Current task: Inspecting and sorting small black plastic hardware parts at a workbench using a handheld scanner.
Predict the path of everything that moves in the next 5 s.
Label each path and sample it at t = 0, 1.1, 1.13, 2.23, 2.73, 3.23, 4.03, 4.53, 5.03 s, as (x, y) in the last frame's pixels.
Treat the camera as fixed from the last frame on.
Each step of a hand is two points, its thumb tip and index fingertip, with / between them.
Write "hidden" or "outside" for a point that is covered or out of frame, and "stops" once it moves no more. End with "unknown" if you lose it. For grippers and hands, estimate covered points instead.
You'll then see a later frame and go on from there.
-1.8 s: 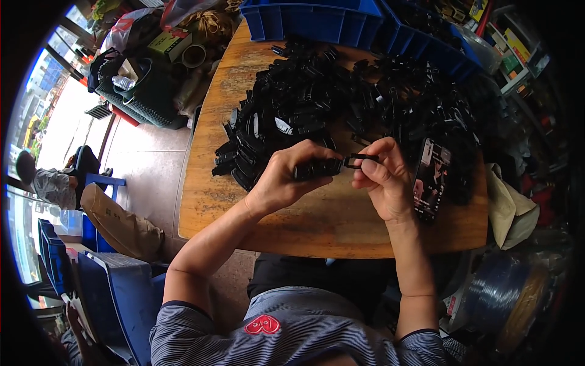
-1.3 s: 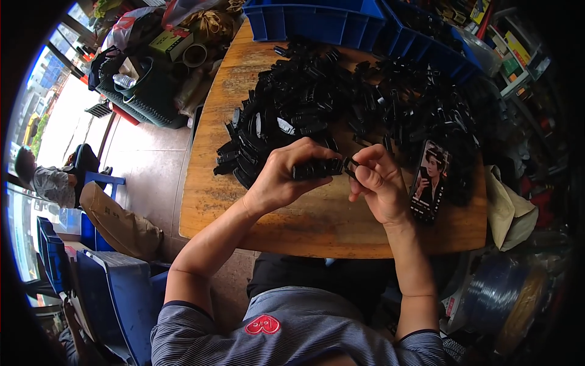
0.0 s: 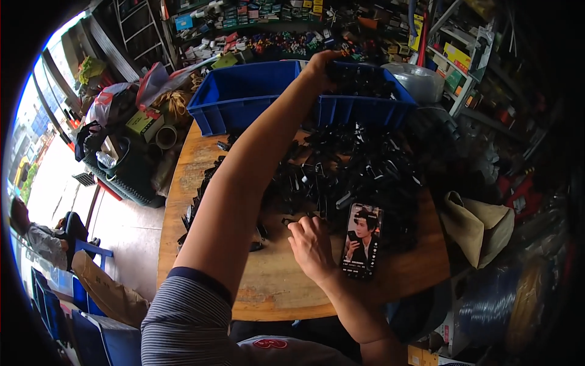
bunch of black plastic clips: hidden (267, 238) (268, 239) (259, 221) (271, 228) (264, 239) (258, 212) (244, 227) (269, 248)
black plastic clip lever: hidden hidden hidden hidden (293, 220) (290, 242) hidden hidden hidden
black plastic clip lever: hidden hidden hidden hidden hidden hidden hidden (315, 213) (304, 236)
left hand: (343, 62)/(344, 64) (273, 249)/(276, 226) (272, 249)/(275, 227) (266, 227)/(269, 213) (274, 234)/(270, 221) (274, 244)/(275, 229) (257, 218)/(261, 201) (255, 228)/(251, 220) (274, 252)/(268, 237)
right hand: (294, 238)/(294, 228) (279, 238)/(275, 231) (279, 239)/(275, 232) (324, 216)/(327, 203) (296, 220)/(292, 216) (290, 233)/(285, 229) (296, 218)/(292, 201) (319, 211)/(321, 203) (304, 240)/(300, 226)

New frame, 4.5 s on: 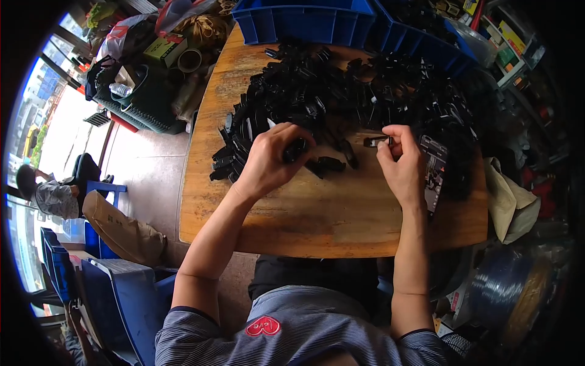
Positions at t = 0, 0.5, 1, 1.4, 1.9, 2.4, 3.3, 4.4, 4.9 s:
bunch of black plastic clips: (294, 150) (319, 178) (310, 164) (315, 163) (311, 168) (311, 159) (289, 138) (312, 172) (297, 153)
black plastic clip lever: (377, 142) (360, 168) (346, 160) (344, 163) (344, 166) (332, 177) hidden hidden hidden
black plastic clip lever: hidden hidden hidden hidden hidden hidden (372, 143) hidden (353, 156)
left hand: (308, 152)/(305, 142) (324, 184)/(319, 165) (324, 178)/(333, 153) (330, 176)/(333, 153) (325, 178)/(332, 154) (328, 176)/(329, 165) (294, 141)/(304, 124) (321, 177)/(326, 165) (320, 169)/(314, 145)
right hand: (382, 141)/(385, 132) (358, 172)/(358, 156) (345, 169)/(343, 149) (352, 162)/(345, 155) (350, 165)/(345, 158) (338, 161)/(332, 156) (377, 146)/(374, 138) (341, 173)/(343, 161) (359, 154)/(345, 148)

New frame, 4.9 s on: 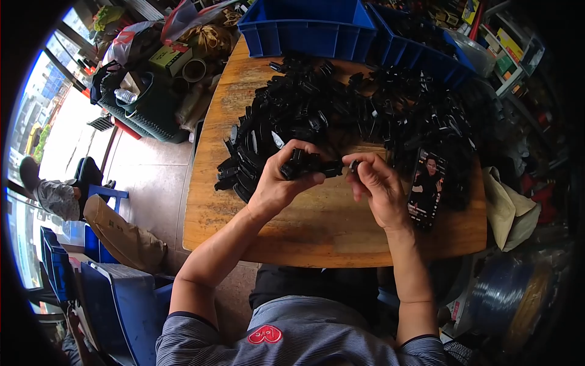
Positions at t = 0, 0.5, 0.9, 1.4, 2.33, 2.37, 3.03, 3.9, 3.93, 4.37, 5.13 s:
bunch of black plastic clips: (300, 165) (301, 169) (306, 167) (317, 147) hidden hidden hidden hidden hidden hidden hidden
black plastic clip lever: (354, 167) (349, 191) (331, 184) hidden hidden hidden hidden hidden hidden hidden hidden
bunch of black plastic clips: hidden hidden hidden hidden hidden hidden hidden (308, 134) (308, 134) (332, 169) (335, 173)
black plastic clip lever: hidden hidden hidden hidden hidden hidden hidden (361, 158) (360, 159) (359, 174) (348, 172)
left hand: (321, 180)/(316, 157) (325, 184)/(318, 162) (327, 181)/(320, 161) (332, 162)/(334, 144) (321, 88)/(326, 79) (322, 95)/(325, 85) (256, 134)/(241, 108) (322, 131)/(328, 118) (319, 142)/(326, 127) (326, 182)/(331, 163) (331, 184)/(337, 164)
right hand: (360, 165)/(346, 160) (353, 175)/(333, 164) (340, 182)/(330, 159) (375, 158)/(388, 139) (352, 175)/(342, 166) (351, 174)/(342, 166) (353, 175)/(349, 170) (369, 163)/(361, 149) (368, 163)/(359, 148) (344, 174)/(346, 154) (355, 170)/(344, 167)

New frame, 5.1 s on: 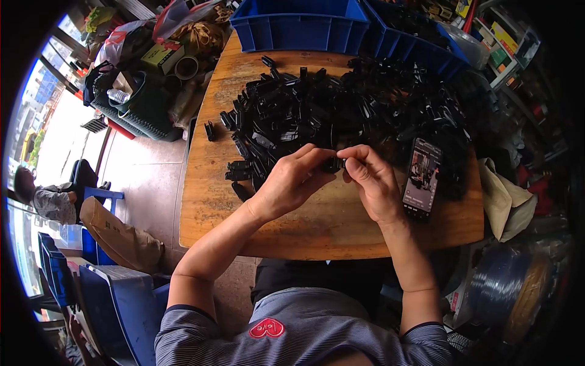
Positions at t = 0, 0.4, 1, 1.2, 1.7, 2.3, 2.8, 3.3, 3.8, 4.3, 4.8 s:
bunch of black plastic clips: (331, 165) (329, 168) (327, 177) (329, 167) (193, 128) (320, 169) (310, 168) (305, 174) (289, 137) (307, 160) (308, 159)
black plastic clip body: (209, 131) (209, 131) (209, 131) (209, 131) (209, 131) (337, 166) (333, 169) (326, 172) hidden hidden hidden
black plastic clip lever: hidden hidden hidden hidden (373, 157) (360, 161) (348, 166) (340, 183) hidden hidden hidden
left hand: (327, 176)/(333, 156) (328, 182)/(332, 159) (330, 174)/(334, 167) (329, 170)/(341, 165) (199, 129)/(200, 115) (340, 177)/(341, 153) (335, 182)/(333, 163) (327, 186)/(329, 165) (314, 147)/(315, 128) (310, 162)/(317, 152) (301, 170)/(311, 160)
right hand: (351, 162)/(340, 159) (349, 166)/(341, 159) (341, 172)/(326, 148) (339, 169)/(334, 150) (374, 161)/(375, 147) (342, 166)/(343, 151) (353, 163)/(349, 157) (346, 169)/(334, 160) (362, 150)/(359, 135) (367, 154)/(372, 137) (374, 149)/(377, 131)

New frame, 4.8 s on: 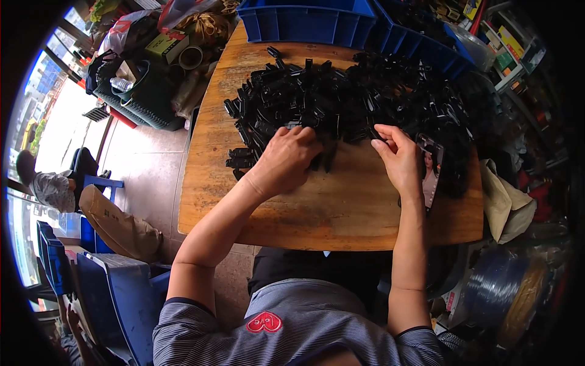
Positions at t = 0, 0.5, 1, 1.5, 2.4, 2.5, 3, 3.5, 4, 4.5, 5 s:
bunch of black plastic clips: (310, 148) (311, 147) (312, 145) (317, 148) (265, 110) (265, 110) (332, 100) (428, 26) hidden hidden hidden
black plastic clip lever: (377, 135) (360, 144) (350, 154) (342, 159) hidden hidden hidden hidden hidden hidden hidden
black plastic clip lever: hidden hidden hidden hidden (355, 143) (329, 160) (335, 155) (342, 150) (342, 143) (349, 140) (349, 146)
bunch of black plastic clips: hidden hidden hidden hidden hidden hidden hidden hidden hidden (338, 138) (353, 157)
left hand: (302, 160)/(313, 150) (317, 157)/(332, 142) (328, 157)/(334, 135) (338, 163)/(335, 149) (288, 125)/(288, 104) (286, 125)/(286, 105) (346, 96)/(347, 93) (431, 29)/(425, 24) (279, 149)/(294, 138) (329, 148)/(336, 134) (343, 164)/(346, 142)
right hand: (377, 142)/(380, 124) (367, 140)/(356, 131) (360, 149)/(355, 146) (351, 151)/(342, 150) (346, 151)/(346, 137) (321, 160)/(321, 144) (331, 151)/(328, 146) (331, 149)/(324, 146) (340, 143)/(331, 137) (353, 144)/(349, 135) (321, 172)/(317, 164)

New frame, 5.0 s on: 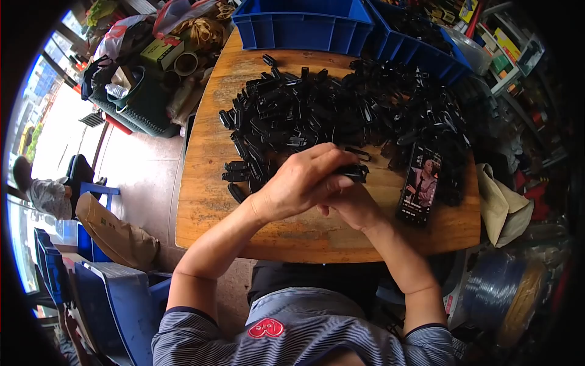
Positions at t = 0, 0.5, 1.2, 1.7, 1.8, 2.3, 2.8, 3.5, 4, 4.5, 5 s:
black plastic clip lever: (347, 160) (346, 168) (337, 181) hidden hidden hidden hidden hidden hidden hidden hidden
bunch of black plastic clips: (351, 172) (331, 159) (331, 166) (274, 130) (268, 143) (306, 170) (300, 168) (300, 153) (308, 166) (311, 161) (310, 166)
black plastic clip lever: hidden hidden hidden (358, 156) (360, 158) (347, 161) (344, 173) hidden hidden hidden hidden
black plastic clip lever: hidden hidden hidden hidden hidden hidden hidden hidden (361, 156) (350, 158) (339, 179)
left hand: (342, 179)/(344, 156) (330, 169)/(332, 148) (330, 173)/(334, 158) (290, 133)/(290, 115) (291, 146)/(285, 132) (316, 177)/(311, 166) (324, 173)/(327, 156) (314, 161)/(315, 141) (296, 166)/(309, 154) (323, 170)/(322, 150) (327, 177)/(329, 157)
right hand: (319, 186)/(314, 178) (356, 162)/(350, 154) (346, 164)/(332, 152) (356, 158)/(359, 146) (357, 159)/(360, 147) (357, 160)/(353, 154) (354, 167)/(347, 163) (335, 161)/(335, 130) (357, 156)/(364, 151) (359, 154)/(354, 149) (344, 164)/(334, 159)

